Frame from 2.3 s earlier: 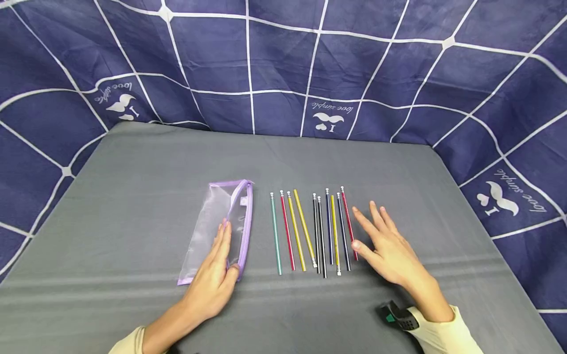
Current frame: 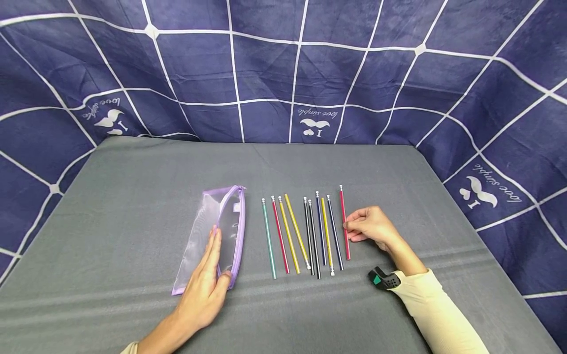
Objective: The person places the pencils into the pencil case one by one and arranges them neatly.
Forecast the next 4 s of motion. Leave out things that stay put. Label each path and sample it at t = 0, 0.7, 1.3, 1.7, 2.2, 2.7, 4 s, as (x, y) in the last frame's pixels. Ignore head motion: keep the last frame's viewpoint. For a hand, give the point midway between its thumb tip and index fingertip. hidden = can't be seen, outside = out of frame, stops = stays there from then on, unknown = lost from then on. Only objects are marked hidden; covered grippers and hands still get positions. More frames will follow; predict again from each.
red pencil: (345, 222) (336, 219) (320, 222) (309, 225) (295, 228) (284, 231) (255, 239)
right hand: (344, 229) (335, 226) (320, 231) (307, 232) (293, 236) (282, 239) (252, 247)

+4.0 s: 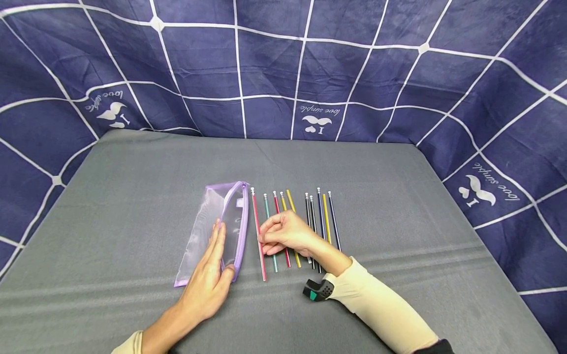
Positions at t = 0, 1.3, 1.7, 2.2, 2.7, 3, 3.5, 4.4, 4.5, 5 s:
red pencil: (259, 234) (243, 231) (238, 232) (227, 232) (192, 235) stops
right hand: (255, 241) (237, 237) (231, 235) (223, 234) (221, 234) (224, 233) (234, 232) (261, 229) (264, 229) (274, 227)

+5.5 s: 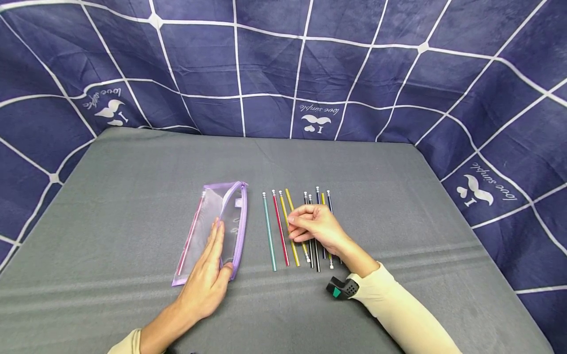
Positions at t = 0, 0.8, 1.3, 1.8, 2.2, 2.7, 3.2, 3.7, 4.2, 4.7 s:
right hand: (284, 222) (305, 219) (320, 209) (332, 209) (331, 217) (331, 221) (332, 220) (335, 220) stops

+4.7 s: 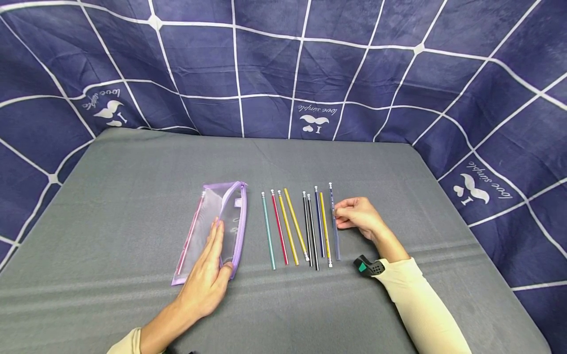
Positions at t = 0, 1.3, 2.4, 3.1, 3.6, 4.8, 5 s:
dark blue pencil: (335, 221) (315, 216) (297, 217) (286, 220) (280, 221) (257, 228) (253, 231)
right hand: (332, 215) (313, 209) (295, 210) (285, 214) (278, 213) (253, 222) (249, 224)

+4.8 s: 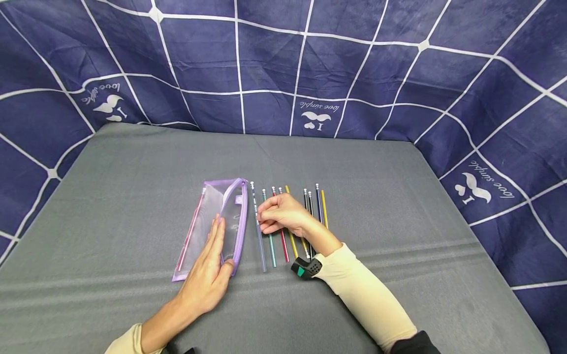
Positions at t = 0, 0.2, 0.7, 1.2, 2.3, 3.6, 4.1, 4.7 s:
dark blue pencil: (259, 226) (254, 228) (245, 229) (237, 231) (195, 231) stops
right hand: (254, 219) (250, 221) (240, 222) (230, 220) (219, 215) (231, 217) (237, 217) (250, 213)

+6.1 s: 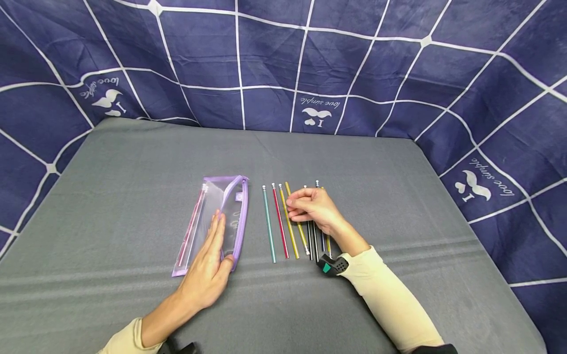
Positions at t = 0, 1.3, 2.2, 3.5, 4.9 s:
yellow pencil: (327, 224) (327, 224) (326, 224) (329, 226) (317, 216)
right hand: (284, 204) (318, 197) (322, 204) (325, 208) (318, 196)

